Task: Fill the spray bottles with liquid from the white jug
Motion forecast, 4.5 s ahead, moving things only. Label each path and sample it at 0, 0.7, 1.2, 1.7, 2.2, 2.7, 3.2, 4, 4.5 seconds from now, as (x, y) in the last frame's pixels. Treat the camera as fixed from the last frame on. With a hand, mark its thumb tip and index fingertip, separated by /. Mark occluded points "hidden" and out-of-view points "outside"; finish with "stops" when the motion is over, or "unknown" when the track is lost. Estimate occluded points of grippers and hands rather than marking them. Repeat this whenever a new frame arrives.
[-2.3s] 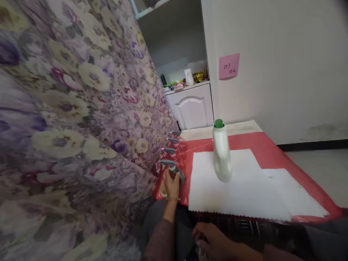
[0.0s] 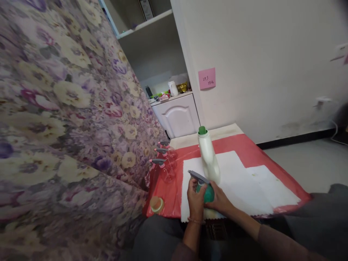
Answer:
grey and green spray head with tube: (199, 178) (199, 178) (199, 177) (198, 176) (188, 172) (167, 174) (185, 176) (192, 185) (193, 189)
left hand: (205, 185)/(200, 180) (205, 185)/(201, 180) (204, 184)/(200, 179) (204, 183)/(200, 179) (195, 177)/(191, 171) (180, 176)/(174, 167) (188, 181)/(187, 173) (190, 184)/(195, 182) (189, 187)/(196, 183)

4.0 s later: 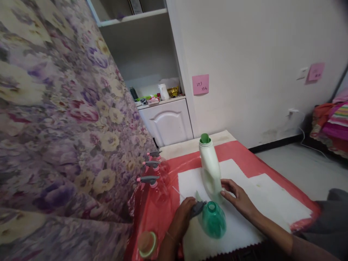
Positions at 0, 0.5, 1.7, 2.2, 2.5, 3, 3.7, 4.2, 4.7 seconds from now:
green translucent spray bottle body: (213, 220) (213, 220) (214, 203) (212, 190) (208, 189) stops
white jug with green spout: (210, 167) (211, 169) (245, 169) (244, 168) (244, 169) (245, 168) (260, 182) (268, 191) (271, 190)
left hand: (194, 207)/(199, 204) (191, 210)/(199, 203) (220, 212)/(209, 187) (217, 197)/(207, 178) (212, 196)/(204, 177) (205, 197)/(198, 181) (202, 218)/(200, 209) (200, 223)/(201, 211) (210, 195)/(204, 179)
right hand: (221, 190)/(219, 183) (211, 182)/(212, 179) (253, 183)/(254, 182) (251, 184)/(253, 183) (250, 180)/(252, 183) (249, 167)/(255, 181) (265, 173)/(282, 189) (264, 183)/(272, 188) (258, 184)/(263, 183)

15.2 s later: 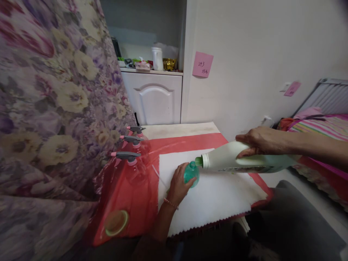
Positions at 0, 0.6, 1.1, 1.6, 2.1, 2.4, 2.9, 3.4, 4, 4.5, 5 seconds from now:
green translucent spray bottle body: (191, 175) (191, 175) (191, 175) (191, 175) (190, 175) (190, 174) (190, 174) (189, 175) (204, 188) stops
grey and green spray head with tube: hidden hidden hidden hidden hidden hidden (178, 195) (177, 197) (179, 193) (186, 168) (205, 151)
white jug with green spout: (245, 158) (245, 158) (246, 160) (245, 166) (213, 142) (212, 148) stops
left hand: (193, 178)/(190, 163) (193, 178)/(190, 163) (193, 179)/(190, 163) (191, 182)/(189, 164) (186, 182)/(187, 163) (185, 181)/(187, 164) (173, 191)/(175, 185) (166, 196)/(178, 191) (171, 193)/(178, 193) (189, 176)/(190, 167) (215, 160)/(209, 147)
right hand: (238, 155)/(248, 149) (238, 155)/(248, 149) (239, 156)/(244, 151) (244, 154)/(246, 156) (221, 148)/(221, 142) (216, 158)/(218, 156) (213, 178)/(214, 166) (188, 187)/(192, 163) (203, 201)/(206, 176) stops

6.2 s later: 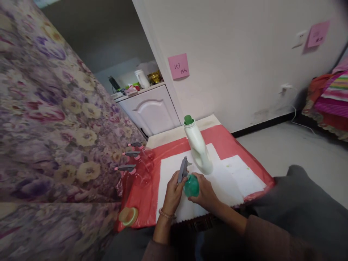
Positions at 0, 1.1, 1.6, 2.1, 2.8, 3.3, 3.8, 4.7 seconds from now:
left hand: (187, 177)/(189, 171) (189, 183)/(187, 175) (190, 183)/(185, 174) (190, 184)/(185, 175) (184, 174)/(185, 172) (184, 171)/(184, 176) stops
right hand: (190, 197)/(192, 175) (189, 181)/(184, 175) (186, 181)/(184, 182) (189, 181)/(183, 179) (187, 182)/(188, 178) (187, 182)/(186, 177) (186, 183)/(183, 177) (183, 180)/(186, 178)

